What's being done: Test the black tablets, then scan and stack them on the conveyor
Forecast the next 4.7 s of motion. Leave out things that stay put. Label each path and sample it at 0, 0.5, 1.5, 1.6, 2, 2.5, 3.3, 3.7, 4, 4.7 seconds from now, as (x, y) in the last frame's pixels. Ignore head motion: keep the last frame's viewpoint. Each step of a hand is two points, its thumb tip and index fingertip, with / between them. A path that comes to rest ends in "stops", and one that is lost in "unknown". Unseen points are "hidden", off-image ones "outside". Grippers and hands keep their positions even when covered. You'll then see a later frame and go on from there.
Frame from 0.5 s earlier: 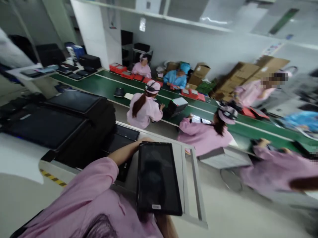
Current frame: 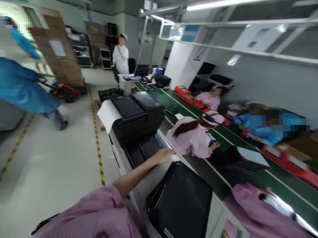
black tablet: (181, 202) (182, 202) (174, 197) (174, 197) (173, 195) (174, 196) (175, 192) (175, 193) (177, 194) (177, 197)

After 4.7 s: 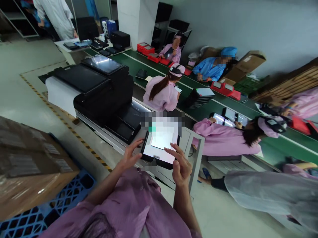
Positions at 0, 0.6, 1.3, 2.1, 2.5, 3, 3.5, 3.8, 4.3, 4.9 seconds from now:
left hand: (143, 154)/(144, 141) (140, 121)/(148, 123) (155, 107)/(155, 117) unknown
right hand: (174, 160)/(166, 149) (171, 153)/(163, 144) (174, 140)/(174, 125) (185, 139)/(181, 131) (182, 139)/(179, 130) (176, 140)/(172, 131) (178, 140)/(174, 132) (161, 148)/(158, 137) (175, 139)/(170, 133) (178, 139)/(176, 131)

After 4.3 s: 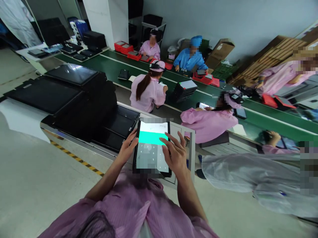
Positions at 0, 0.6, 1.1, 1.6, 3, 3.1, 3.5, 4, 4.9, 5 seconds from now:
left hand: (138, 137)/(141, 132) (135, 136)/(140, 133) (136, 138)/(139, 133) (138, 140)/(140, 132) (134, 137)/(140, 132) (134, 136)/(139, 132) (133, 137)/(138, 134) (131, 142)/(138, 136) (131, 156)/(136, 146) (130, 156)/(136, 146)
right hand: (164, 145)/(158, 140) (167, 145)/(163, 137) (172, 155)/(165, 149) (174, 155)/(167, 148) (165, 147)/(159, 140) (166, 147)/(160, 140) (178, 148)/(171, 141) (172, 154)/(173, 139) (169, 140)/(169, 131) (169, 140)/(170, 131)

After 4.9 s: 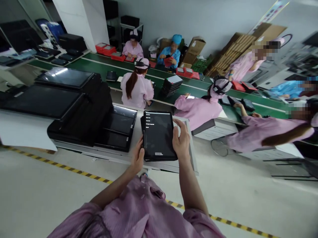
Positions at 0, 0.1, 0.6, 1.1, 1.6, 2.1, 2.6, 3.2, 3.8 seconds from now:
right hand: (176, 127)/(174, 119) (176, 127)/(174, 120) (177, 128)/(173, 122) (177, 128)/(174, 121) (173, 128)/(168, 121) (172, 121)/(166, 118) (172, 122)/(166, 119) (178, 126)/(166, 125) (177, 126)/(172, 123)

